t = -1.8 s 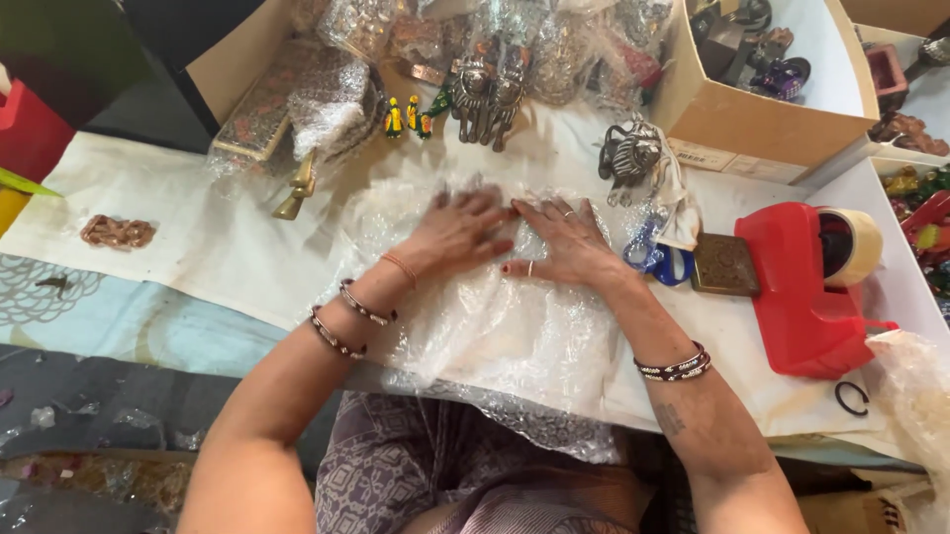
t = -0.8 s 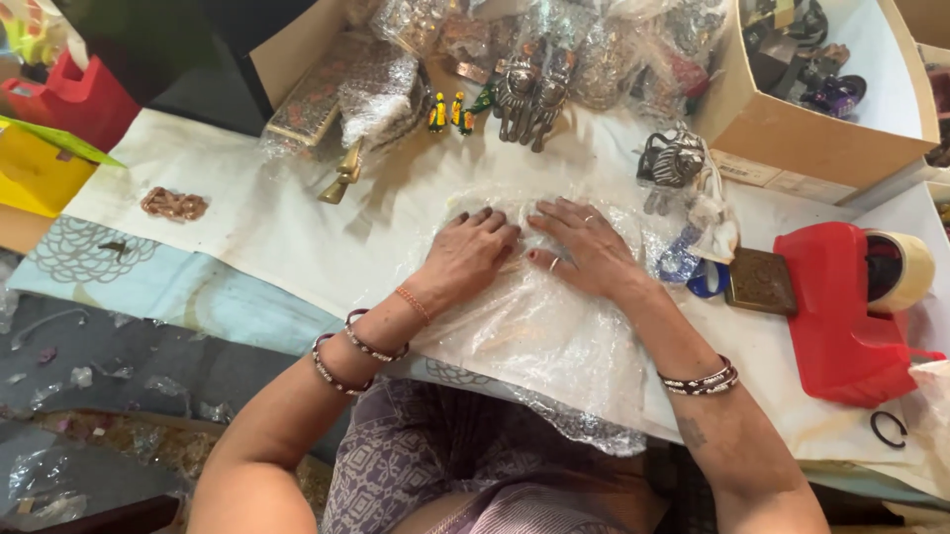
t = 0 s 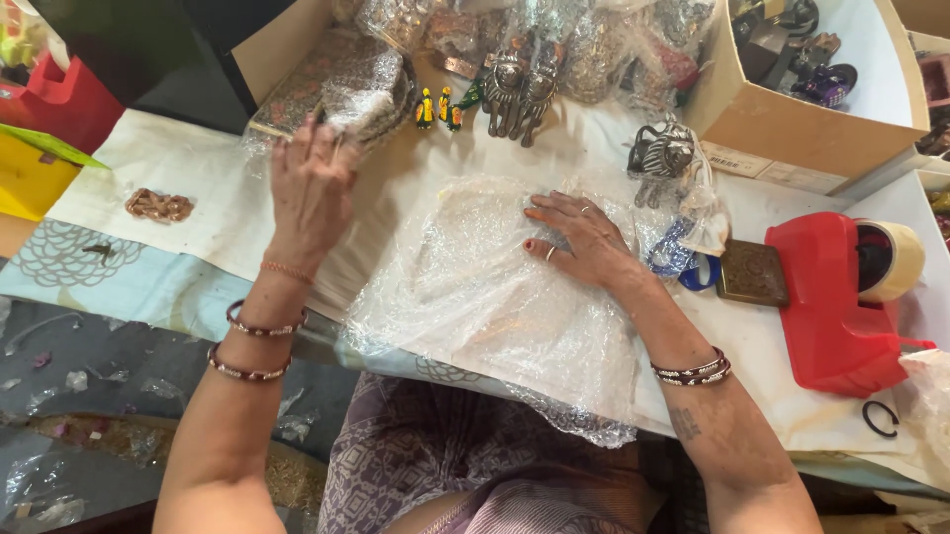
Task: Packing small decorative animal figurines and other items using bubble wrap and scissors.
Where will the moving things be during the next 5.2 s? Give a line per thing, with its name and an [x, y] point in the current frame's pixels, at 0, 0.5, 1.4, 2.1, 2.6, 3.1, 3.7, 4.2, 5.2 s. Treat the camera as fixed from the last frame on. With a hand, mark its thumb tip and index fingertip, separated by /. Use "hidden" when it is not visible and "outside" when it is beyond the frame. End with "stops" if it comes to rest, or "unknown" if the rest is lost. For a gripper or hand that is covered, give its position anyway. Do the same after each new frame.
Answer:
clear bubble wrap sheet: [502, 297] [537, 283] [544, 253] [526, 260] [530, 267] [534, 281] [540, 255] [520, 253] [510, 262]
left hand: [351, 160]/[351, 131] [510, 194]/[512, 191] [496, 146]/[485, 155] [506, 160]/[503, 120] [525, 200]/[526, 197] [557, 221]/[540, 197] [505, 159]/[498, 178] [471, 136]/[468, 85] [500, 372]/[525, 325]
right hand: [529, 248]/[527, 212] [558, 201]/[571, 162] [615, 178]/[620, 174] [539, 252]/[533, 221] [575, 200]/[586, 169] [574, 210]/[581, 191] [641, 166]/[648, 149] [537, 254]/[543, 215] [545, 253]/[547, 215]

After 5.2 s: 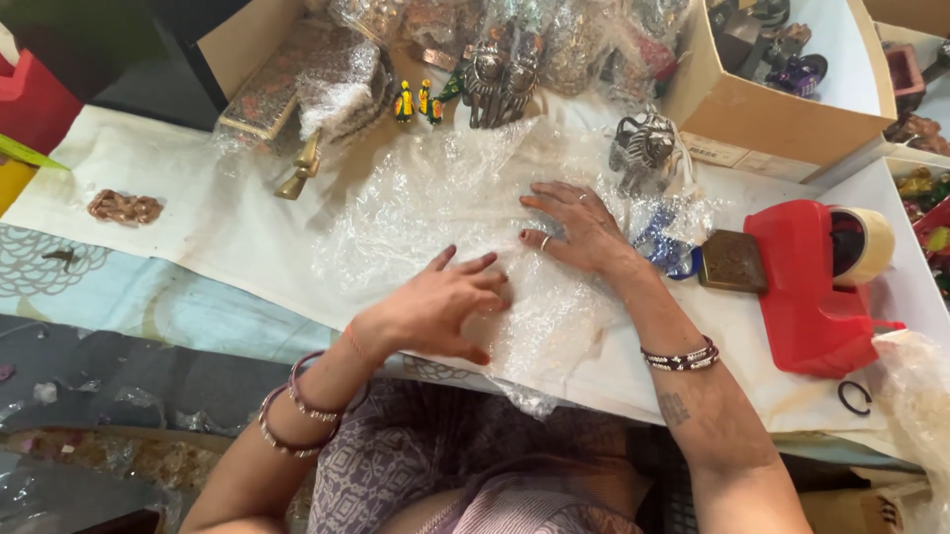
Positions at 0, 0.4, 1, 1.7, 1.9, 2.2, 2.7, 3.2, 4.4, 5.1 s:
clear bubble wrap sheet: [490, 252] [486, 287] [501, 291] [498, 285] [496, 278] [501, 276] [505, 280] [500, 282] [528, 278] [523, 273]
dark metal lion figurine: [643, 147] [643, 147] [643, 147] [643, 147] [643, 147] [643, 147] [639, 131] [640, 113] [642, 125] [642, 125]
left hand: [483, 362]/[506, 314] [576, 432]/[576, 413] [515, 222]/[509, 177] [460, 186]/[446, 148] [463, 188]/[454, 149] [511, 218]/[511, 180] [512, 219]/[509, 180] [510, 221]/[508, 182] [500, 215]/[500, 172] [443, 284]/[442, 232]
right hand: [524, 242]/[525, 204] [533, 219]/[539, 189] [530, 240]/[535, 190] [510, 253]/[506, 205] [510, 245]/[506, 201] [538, 224]/[534, 198] [644, 150]/[661, 110] [638, 135]/[671, 87] [647, 304]/[620, 274] [618, 350]/[616, 297]

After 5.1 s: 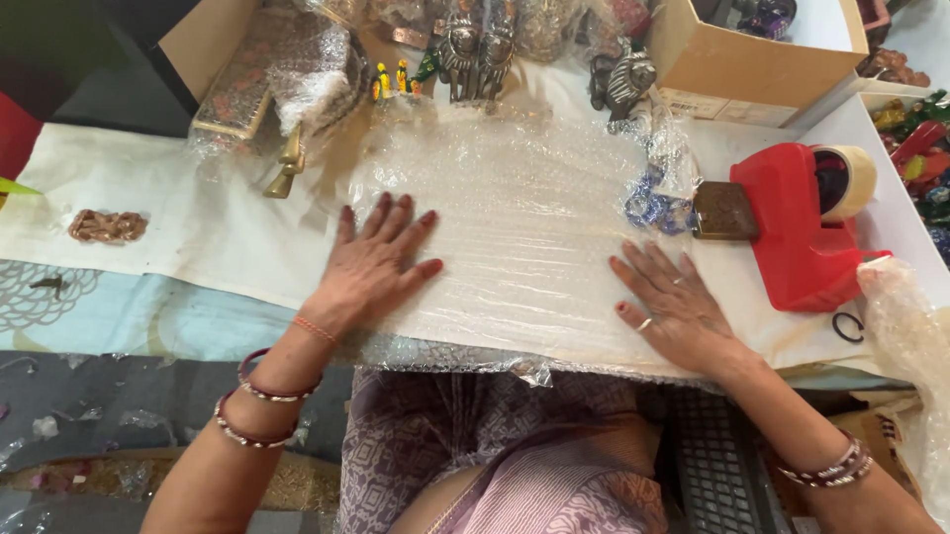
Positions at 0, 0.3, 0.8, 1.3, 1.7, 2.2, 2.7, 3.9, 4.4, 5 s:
left hand: [441, 263]/[434, 210] [428, 235]/[420, 187] [527, 209]/[523, 166] [456, 160]/[444, 126] [532, 166]/[518, 123] [492, 180]/[478, 136] [498, 212]/[481, 161] [498, 210]/[507, 187] [469, 207]/[461, 161] [467, 204]/[457, 158]
right hand: [620, 311]/[613, 260] [643, 286]/[649, 238] [523, 209]/[537, 157] [554, 186]/[571, 148] [557, 191]/[569, 151] [557, 190]/[566, 152] [536, 218]/[551, 160] [547, 217]/[518, 191] [527, 223]/[520, 187] [525, 219]/[519, 184]

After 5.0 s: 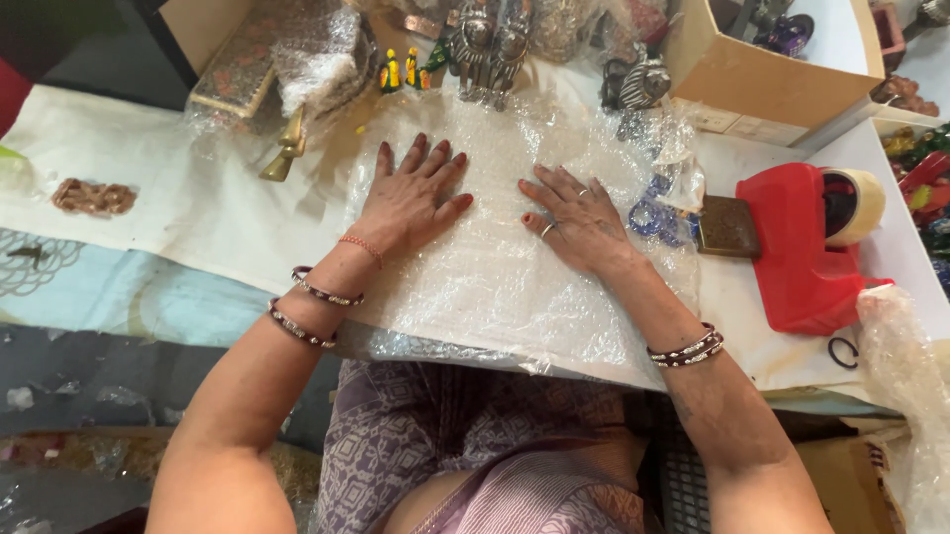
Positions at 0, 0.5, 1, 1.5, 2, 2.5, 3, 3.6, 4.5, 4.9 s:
clear bubble wrap sheet: [522, 240] [520, 240] [523, 242] [510, 239] [537, 240] [534, 242] [524, 243] [474, 238] [444, 227] [457, 223]
left hand: [467, 201]/[460, 153] [527, 270]/[526, 215] [527, 267]/[525, 214] [526, 268]/[524, 215] [528, 270]/[528, 217] [470, 263]/[455, 217] [381, 317]/[364, 311] [512, 392]/[505, 339] [426, 335]/[421, 319] [422, 266]/[418, 252]
right hand: [526, 220]/[522, 183] [562, 221]/[575, 173] [694, 275]/[696, 271] [641, 188]/[642, 173] [716, 292]/[715, 289] [721, 294]/[741, 282] [696, 333]/[700, 324] [546, 196]/[550, 174] [485, 176]/[479, 170] [479, 191]/[474, 184]

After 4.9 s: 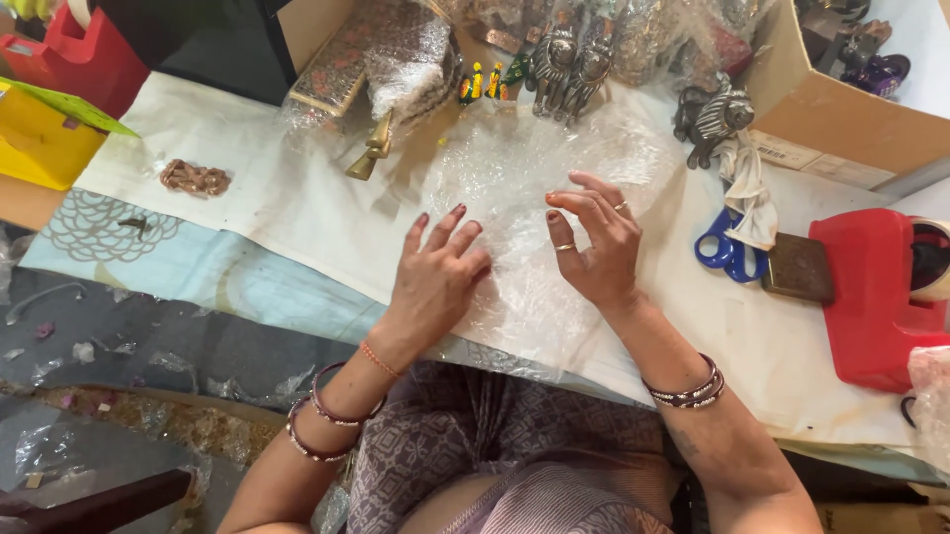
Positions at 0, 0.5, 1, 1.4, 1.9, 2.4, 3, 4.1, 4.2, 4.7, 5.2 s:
clear bubble wrap sheet: [527, 237] [494, 251] [506, 268] [480, 252] [491, 249] [524, 241] [540, 249] [536, 257] stops
left hand: [486, 275]/[485, 261] [465, 353]/[459, 335] [529, 173]/[531, 129] [443, 142]/[453, 105] [495, 215]/[492, 170] [540, 200]/[537, 148] [579, 234]/[571, 184] [560, 164]/[544, 120] [559, 159]/[549, 117] [562, 294]/[565, 237] [521, 384]/[531, 315]
right hand: [553, 209]/[550, 202] [561, 189]/[571, 164] [543, 208]/[560, 169] [516, 240]/[532, 183] [596, 174]/[610, 140] [622, 181]/[642, 154] [565, 196]/[566, 151] [580, 188]/[610, 148] stops

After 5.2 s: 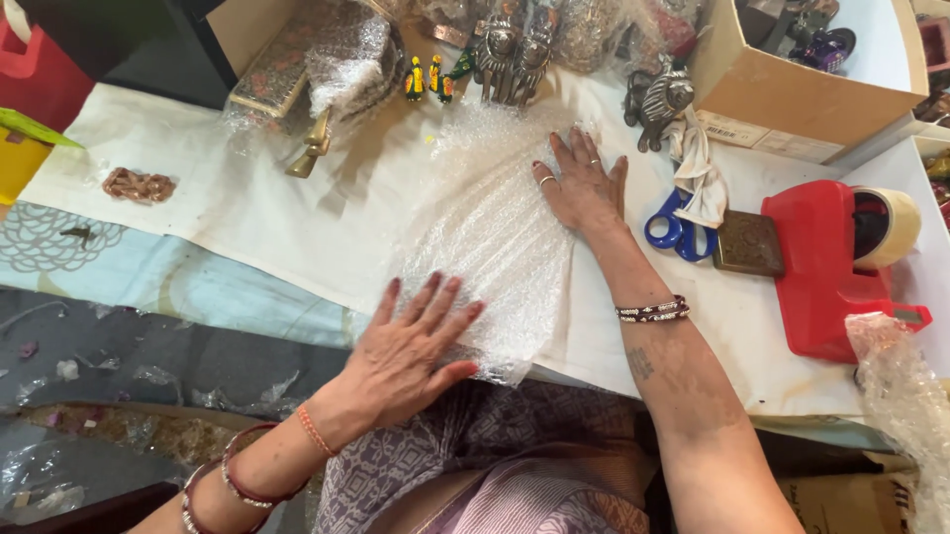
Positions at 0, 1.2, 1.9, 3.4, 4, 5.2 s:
blue-handled scissors: [680, 224] [680, 224] [680, 224] hidden [678, 244] [681, 373]
left hand: [475, 367]/[482, 298] [514, 185]/[508, 140] [526, 323]/[557, 272] [543, 222]/[538, 170] [541, 220]/[537, 172] [560, 234]/[564, 190]
right hand: [538, 168]/[557, 134] [540, 171]/[558, 135] [538, 169]/[557, 134] [642, 191]/[644, 188] [666, 251]/[699, 226] [674, 421]/[660, 377]

